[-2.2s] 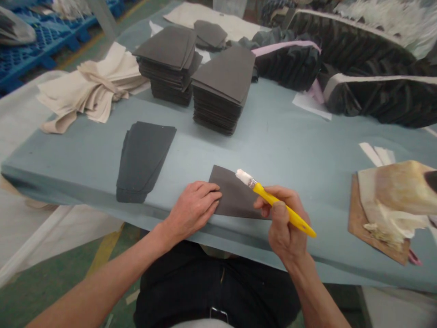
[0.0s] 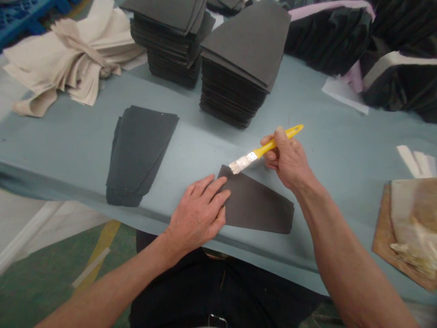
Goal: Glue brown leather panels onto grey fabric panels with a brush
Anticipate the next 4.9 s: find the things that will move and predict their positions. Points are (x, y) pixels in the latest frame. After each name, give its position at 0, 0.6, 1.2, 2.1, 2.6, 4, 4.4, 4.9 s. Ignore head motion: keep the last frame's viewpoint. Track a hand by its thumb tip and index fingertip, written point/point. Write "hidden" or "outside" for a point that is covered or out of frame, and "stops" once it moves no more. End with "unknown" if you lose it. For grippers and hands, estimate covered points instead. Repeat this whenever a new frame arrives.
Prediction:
yellow-handled glue brush: (267, 148) (250, 141) (252, 140) (275, 146) (290, 152) (338, 178) (368, 186) (266, 208)
left hand: (222, 206)/(229, 193) (223, 205)/(230, 193) (222, 206)/(229, 193) (220, 205)/(228, 192) (220, 204)/(228, 191) (216, 202)/(230, 189) (218, 204)/(228, 189) (212, 191)/(226, 194)
right hand: (283, 122)/(261, 144) (246, 119)/(246, 141) (243, 120)/(246, 141) (266, 129)/(261, 152) (278, 139)/(276, 159) (328, 164)/(319, 180) (354, 168)/(345, 188) (265, 199)/(253, 204)

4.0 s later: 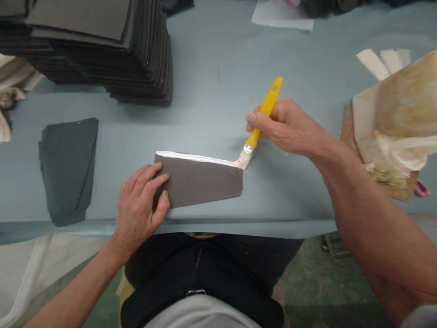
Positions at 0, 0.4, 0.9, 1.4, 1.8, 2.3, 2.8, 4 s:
yellow-handled glue brush: (260, 125) (272, 122) (157, 188) (139, 191) (147, 188) (137, 191) (138, 188) (189, 174)
left hand: (164, 193)/(170, 176) (165, 194)/(171, 177) (147, 186)/(169, 183) (151, 188)/(170, 183) (150, 187)/(168, 183) stops
right hand: (240, 114)/(251, 134) (249, 109)/(261, 134) (122, 182)/(166, 186) (104, 188)/(154, 189) (113, 190)/(159, 190) (101, 190)/(153, 190) (101, 183)/(151, 188) (160, 172)/(190, 181)

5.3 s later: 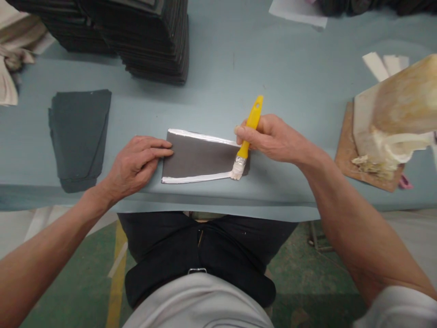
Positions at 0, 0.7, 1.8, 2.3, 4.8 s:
yellow-handled glue brush: (248, 138) (259, 137) (270, 135) (311, 123) hidden
brown leather panel with dark grey back: (81, 135) (81, 135) (81, 135) (81, 135) (94, 142)
left hand: (159, 160)/(175, 156) (158, 159)/(175, 156) (160, 159)/(174, 157) (160, 160)/(174, 156) (82, 169)/(93, 149)
right hand: (230, 130)/(240, 148) (243, 126)/(251, 147) (253, 124)/(265, 144) (300, 95)/(298, 126) unknown

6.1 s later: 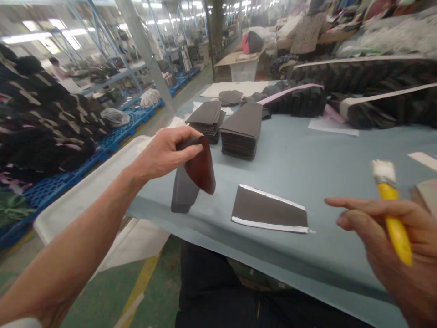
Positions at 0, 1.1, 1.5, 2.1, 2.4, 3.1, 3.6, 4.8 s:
yellow-handled glue brush: hidden (419, 200) outside outside (408, 221) (382, 221) (385, 226) (345, 209)
brown leather panel with dark grey back: (200, 164) (326, 169) (363, 173) (317, 196) (294, 197) (292, 201) (299, 203) (277, 207)
left hand: (200, 149)/(202, 149) (262, 190)/(261, 172) (300, 209)/(303, 213) (278, 195)/(269, 190) (268, 195)/(261, 194) (275, 195)/(269, 196) (281, 194)/(274, 195) (245, 200)/(233, 203)

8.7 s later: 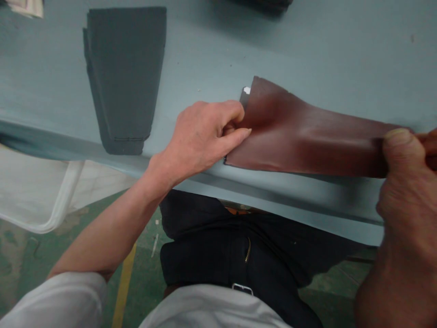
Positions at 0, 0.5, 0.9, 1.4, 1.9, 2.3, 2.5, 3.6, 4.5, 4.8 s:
yellow-handled glue brush: hidden hidden outside outside outside (431, 119) (431, 118) (436, 118) outside outside
brown leather panel with dark grey back: (311, 137) (312, 136) (299, 133) (288, 130) (285, 128) (283, 129) (283, 129) (288, 129) stops
left hand: (246, 133)/(232, 139) (243, 137)/(230, 139) (245, 132)/(225, 136) (246, 131)/(222, 132) (241, 130)/(221, 129) (240, 128)/(217, 130) (240, 129)/(219, 131) (244, 131)/(223, 131) (242, 126)/(223, 129) (240, 126)/(222, 128)

